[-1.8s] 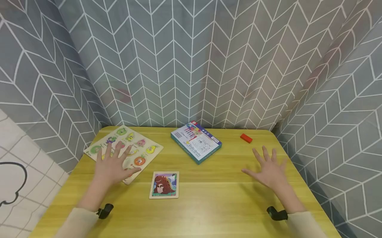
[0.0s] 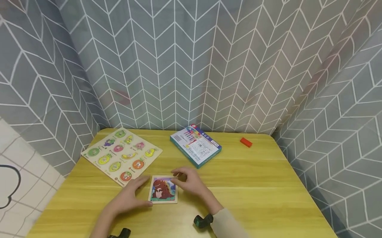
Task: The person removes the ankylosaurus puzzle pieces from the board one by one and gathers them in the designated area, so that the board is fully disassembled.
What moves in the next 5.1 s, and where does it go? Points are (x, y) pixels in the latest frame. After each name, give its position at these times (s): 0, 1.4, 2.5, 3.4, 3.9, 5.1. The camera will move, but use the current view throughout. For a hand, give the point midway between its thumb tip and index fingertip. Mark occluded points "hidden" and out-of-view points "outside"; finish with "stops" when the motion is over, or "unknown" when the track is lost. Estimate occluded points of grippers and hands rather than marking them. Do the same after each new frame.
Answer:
right hand: (169, 178) (157, 182) (154, 184) (154, 183) (156, 182) (159, 179)

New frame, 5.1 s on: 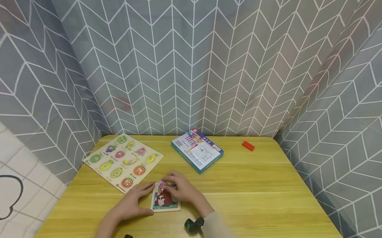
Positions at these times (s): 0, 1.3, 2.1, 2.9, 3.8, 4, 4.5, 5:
purple and brown corner puzzle piece: (162, 186) (186, 184) (186, 183) hidden hidden hidden (188, 182) (188, 182)
right hand: (160, 185) (185, 185) (185, 182) (175, 181) (165, 186) (165, 187) (161, 190) (161, 191)

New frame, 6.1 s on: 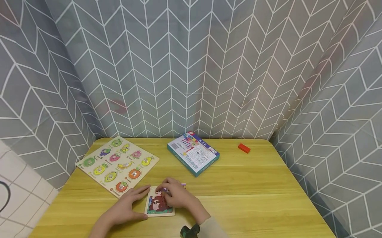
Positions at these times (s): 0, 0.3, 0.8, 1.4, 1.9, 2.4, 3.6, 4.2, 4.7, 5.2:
purple and brown edge puzzle piece: (161, 192) (162, 192) (162, 191) (163, 191) (163, 192) (163, 191) (196, 184) stops
right hand: (158, 193) (157, 193) (158, 193) (158, 193) (157, 194) (158, 192) (192, 185) stops

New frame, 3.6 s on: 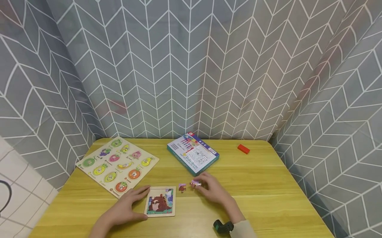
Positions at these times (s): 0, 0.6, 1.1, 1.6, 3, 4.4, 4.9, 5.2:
right hand: (192, 185) (194, 187) (194, 187) (194, 186) (189, 182) (163, 199) (163, 198) (165, 193)

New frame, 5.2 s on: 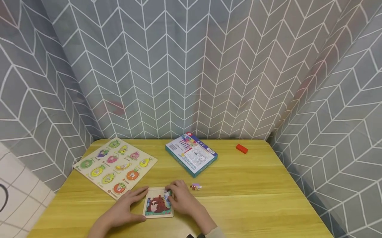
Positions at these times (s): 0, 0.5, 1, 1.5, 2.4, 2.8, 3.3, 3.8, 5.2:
purple, white and green puzzle piece: (168, 195) (167, 195) (168, 194) (168, 193) (179, 187) (200, 183) (209, 186) stops
right hand: (164, 194) (164, 194) (165, 194) (165, 194) (178, 185) (199, 182) (208, 186) stops

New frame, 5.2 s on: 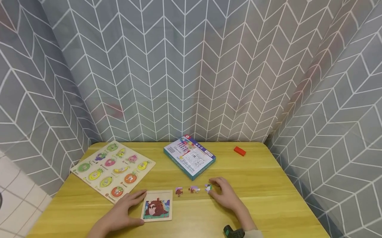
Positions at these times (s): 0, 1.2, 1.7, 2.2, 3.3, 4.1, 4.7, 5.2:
right hand: (207, 187) (180, 186) (158, 194) (150, 201) (148, 207) stops

